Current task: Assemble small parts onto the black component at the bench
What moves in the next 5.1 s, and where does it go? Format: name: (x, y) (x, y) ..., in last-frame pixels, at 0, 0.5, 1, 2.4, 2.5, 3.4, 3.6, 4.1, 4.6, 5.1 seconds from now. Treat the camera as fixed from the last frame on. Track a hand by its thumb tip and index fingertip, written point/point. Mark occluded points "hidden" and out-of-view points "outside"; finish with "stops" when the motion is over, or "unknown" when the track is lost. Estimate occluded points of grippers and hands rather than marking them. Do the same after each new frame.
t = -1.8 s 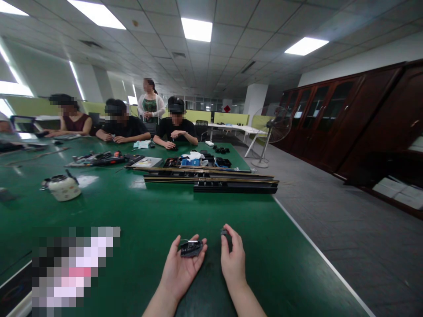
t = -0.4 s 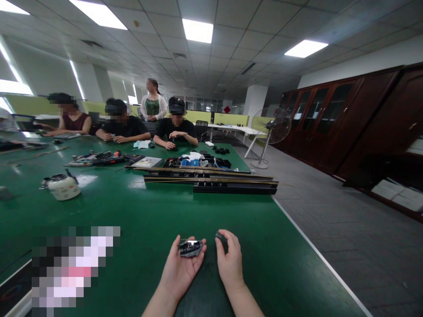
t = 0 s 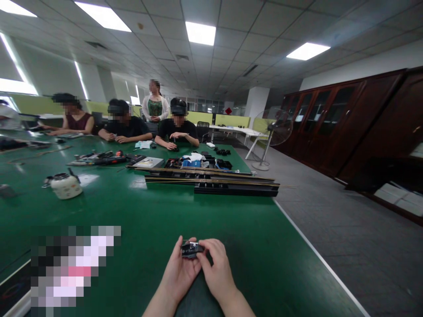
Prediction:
small dark clip part: (200, 248) (194, 252) (196, 252) (196, 253) (196, 253) (194, 255) (194, 253) (195, 255) (216, 246) (232, 235)
right hand: (201, 254)/(198, 245) (197, 258)/(190, 251) (201, 262)/(201, 237) (204, 263)/(197, 244) (202, 265)/(196, 244) (197, 263)/(190, 253) (198, 263)/(190, 253) (199, 264)/(191, 256) (214, 248)/(212, 241) (231, 238)/(232, 230)

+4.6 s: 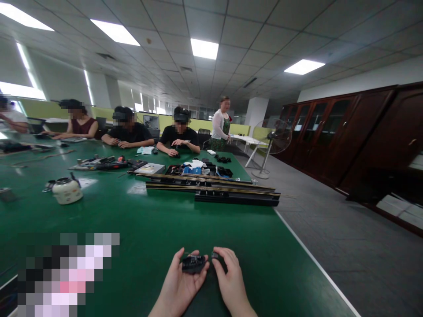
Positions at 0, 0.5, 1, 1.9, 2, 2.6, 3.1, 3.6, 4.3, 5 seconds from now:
small dark clip part: (217, 257) (233, 246) (229, 246) (197, 262) stops
right hand: (215, 259)/(213, 251) (232, 249)/(233, 241) (228, 250)/(229, 241) (199, 274)/(193, 264) (199, 273)/(194, 263) (201, 276)/(194, 260) (204, 277)/(199, 256) (204, 275)/(200, 255) (207, 274)/(202, 256) (207, 272)/(202, 257)

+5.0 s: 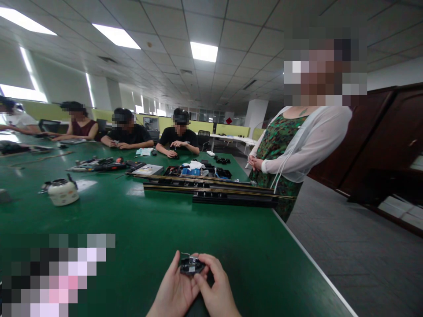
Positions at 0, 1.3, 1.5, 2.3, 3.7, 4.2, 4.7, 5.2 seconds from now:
small dark clip part: (192, 266) (192, 266) (192, 266) (192, 267) (192, 269) (193, 271) (209, 258) (225, 252)
right hand: (202, 277)/(197, 260) (201, 279)/(197, 262) (201, 278)/(198, 262) (201, 278)/(197, 263) (199, 280)/(193, 265) (196, 278)/(190, 269) (211, 264)/(207, 254) (224, 254)/(223, 245)

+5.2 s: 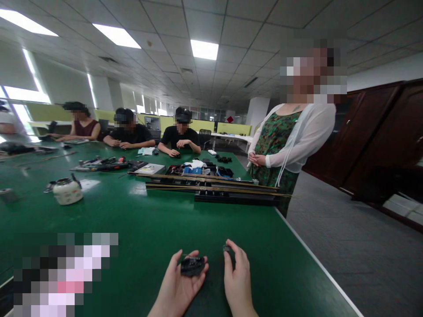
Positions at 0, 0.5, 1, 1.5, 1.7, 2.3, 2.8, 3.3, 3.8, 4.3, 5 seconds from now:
small dark clip part: (228, 250) (227, 250) (215, 258) (199, 267) (198, 267) (197, 270) (195, 269) (197, 264) stops
right hand: (227, 252)/(226, 243) (227, 254)/(226, 244) (212, 263)/(211, 254) (201, 272)/(197, 263) (200, 272)/(196, 263) (200, 277)/(193, 268) (201, 280)/(194, 262) (206, 272)/(202, 259) (206, 275)/(202, 258) (204, 275)/(201, 262) (205, 272)/(203, 259)

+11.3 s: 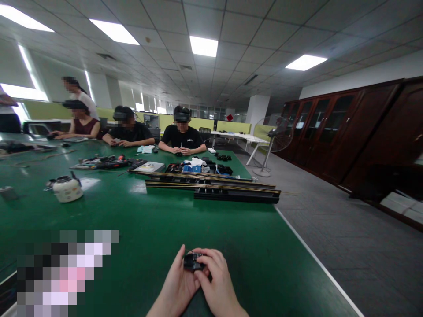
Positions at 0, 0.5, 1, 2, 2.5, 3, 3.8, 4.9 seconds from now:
small dark clip part: (196, 264) (203, 261) (219, 249) (229, 244) (213, 254) (198, 263) (195, 264) (195, 258)
right hand: (201, 272)/(195, 264) (204, 266)/(201, 258) (220, 253)/(217, 244) (229, 248)/(227, 238) (212, 258)/(211, 249) (200, 268)/(196, 258) (200, 272)/(191, 260) (206, 267)/(203, 251)

